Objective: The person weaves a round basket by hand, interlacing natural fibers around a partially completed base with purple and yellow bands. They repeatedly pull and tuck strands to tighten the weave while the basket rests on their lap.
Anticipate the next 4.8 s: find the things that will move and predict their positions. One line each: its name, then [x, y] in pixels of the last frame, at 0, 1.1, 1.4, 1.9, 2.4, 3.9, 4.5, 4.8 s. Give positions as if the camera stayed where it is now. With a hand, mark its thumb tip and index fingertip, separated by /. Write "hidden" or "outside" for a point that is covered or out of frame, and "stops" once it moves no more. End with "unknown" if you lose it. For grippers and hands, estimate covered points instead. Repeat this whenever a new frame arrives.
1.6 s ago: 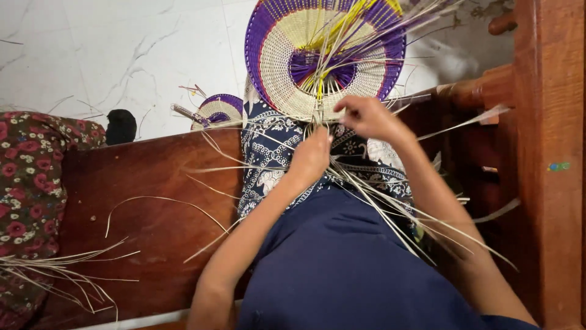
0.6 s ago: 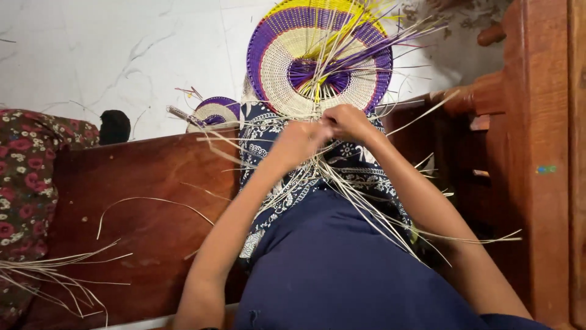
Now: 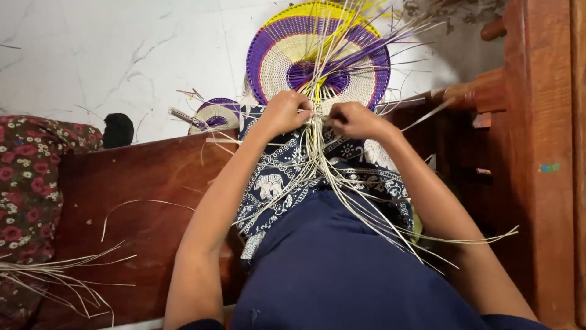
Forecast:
left hand: [312, 115]/[309, 113] [321, 118]/[329, 116] [321, 99]/[323, 114] [321, 101]/[321, 107] [316, 97]/[317, 104] [314, 103]/[313, 111] [316, 117]/[315, 113] [307, 105]/[303, 102]
right hand: [332, 124]/[329, 124] [362, 102]/[364, 104] [376, 32]/[386, 17] [323, 104]/[327, 84] [334, 59]/[325, 48] [317, 116]/[309, 110] [327, 122]/[329, 126] [334, 140]/[339, 142]

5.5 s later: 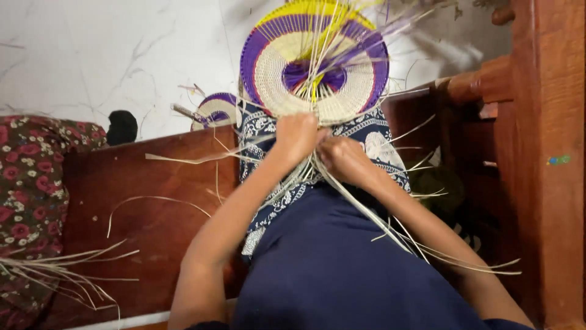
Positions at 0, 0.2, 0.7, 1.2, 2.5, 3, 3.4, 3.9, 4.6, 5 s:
round woven basket with purple and yellow bands: [315, 60] [315, 60] [313, 53] [313, 52] [309, 47] [311, 54] [315, 58] [311, 60] [311, 54] [311, 60]
left hand: [328, 136]/[311, 134] [309, 133]/[309, 136] [309, 156]/[307, 143] [294, 120]/[291, 115] [317, 138]/[316, 141] [312, 136]/[310, 142] [315, 119]/[311, 118] [302, 124]/[297, 126] [321, 109]/[322, 115] [310, 117]/[311, 125]
right hand: [324, 158]/[328, 161] [329, 130]/[329, 126] [317, 121]/[313, 123] [318, 122]/[311, 125] [217, 81]/[192, 75] [319, 131]/[313, 130] [334, 114]/[334, 116] [337, 118]/[339, 122] [349, 80]/[344, 84] [319, 118]/[317, 116]

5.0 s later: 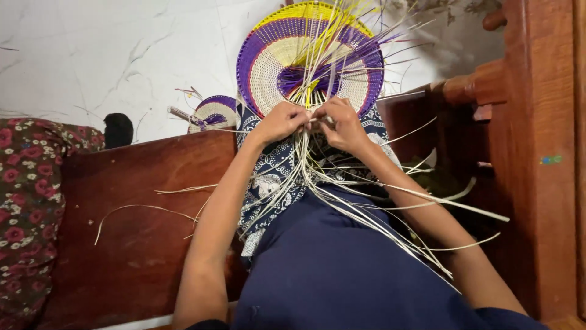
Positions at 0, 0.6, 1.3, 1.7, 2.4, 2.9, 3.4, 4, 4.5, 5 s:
round woven basket with purple and yellow bands: [310, 64] [308, 66] [311, 65] [311, 65] [312, 70] [314, 73] [284, 28] outside outside outside
left hand: [310, 120]/[311, 127] [310, 113]/[309, 120] [299, 120]/[298, 116] [306, 126]/[301, 120] [313, 127]/[303, 127] [308, 147]/[302, 146] [295, 129]/[293, 119] [239, 135]/[243, 130] [301, 156]/[298, 172] [180, 127]/[177, 121]
right hand: [318, 121]/[317, 119] [406, 71]/[403, 88] [341, 151]/[338, 151] [315, 131]/[318, 131] [323, 151]/[326, 152] [318, 143]/[318, 161] [279, 90]/[272, 101] [318, 41]/[306, 55] [321, 49]/[310, 63] [329, 44]/[317, 56]

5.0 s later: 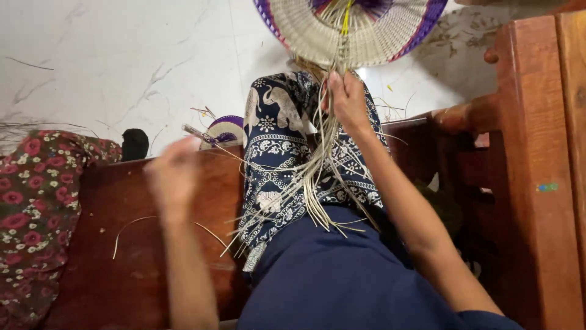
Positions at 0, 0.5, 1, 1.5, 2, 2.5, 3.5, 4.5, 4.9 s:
round woven basket with purple and yellow bands: [350, 11] [346, 35] [352, 36] [345, 32] [350, 29] [344, 29] [313, 107] [311, 114] [310, 117]
left hand: [196, 143]/[194, 138] [327, 111]/[310, 117] [319, 110]/[310, 110] [316, 110]/[302, 104] [289, 100]/[287, 98] [293, 106]/[284, 97] [248, 116]/[247, 110] [231, 102]/[243, 101] [238, 107]/[251, 107]
right hand: [336, 74]/[324, 83] [314, 117]/[306, 118] [301, 129]/[307, 122] [297, 134]/[299, 120] [349, 108]/[341, 84] [391, 12]/[398, 17] [315, 122]/[316, 116] [303, 117]/[298, 124] [299, 114]/[301, 118]

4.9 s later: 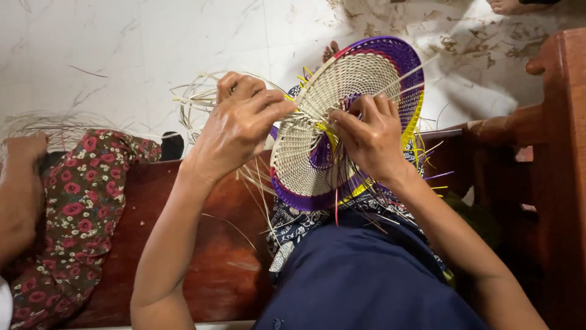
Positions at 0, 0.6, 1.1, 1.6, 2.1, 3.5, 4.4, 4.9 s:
round woven basket with purple and yellow bands: [347, 123] [353, 124] [363, 130] [360, 126] [334, 76] [305, 46] [284, 66] [272, 77]
left hand: [280, 112]/[293, 113] [282, 113]/[292, 118] [290, 121]/[300, 122] [286, 122]/[298, 108] [244, 79]/[257, 67] [272, 120]/[276, 119] [275, 138]/[280, 148] [281, 150]/[292, 153]
right hand: [336, 120]/[337, 123] [338, 126]/[345, 133] [352, 141]/[356, 149] [357, 155]/[382, 128] [328, 175]/[340, 158] [327, 77]/[351, 16] [335, 55]/[345, 59] [338, 86]/[341, 42]

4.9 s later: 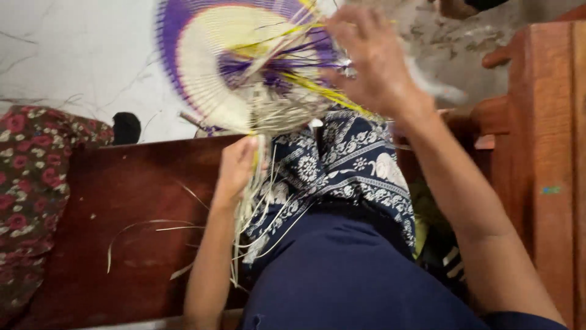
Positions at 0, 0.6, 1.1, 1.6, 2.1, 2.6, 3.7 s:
round woven basket with purple and yellow bands: [245, 57] [272, 61] [273, 49] [300, 49] [211, 9] [266, 26] [329, 88]
left hand: [256, 139]/[267, 142] [268, 146]/[274, 156] [272, 126]/[274, 138] [275, 119]/[278, 131] [200, 66]/[212, 66] [249, 103]/[261, 115] [283, 172]/[293, 184]
right hand: [319, 71]/[325, 21] [299, 110]/[306, 115] [279, 118]/[286, 119] [318, 140]/[317, 139] [347, 138]/[359, 153] [336, 39]/[351, 12] [381, 7]/[384, 2]

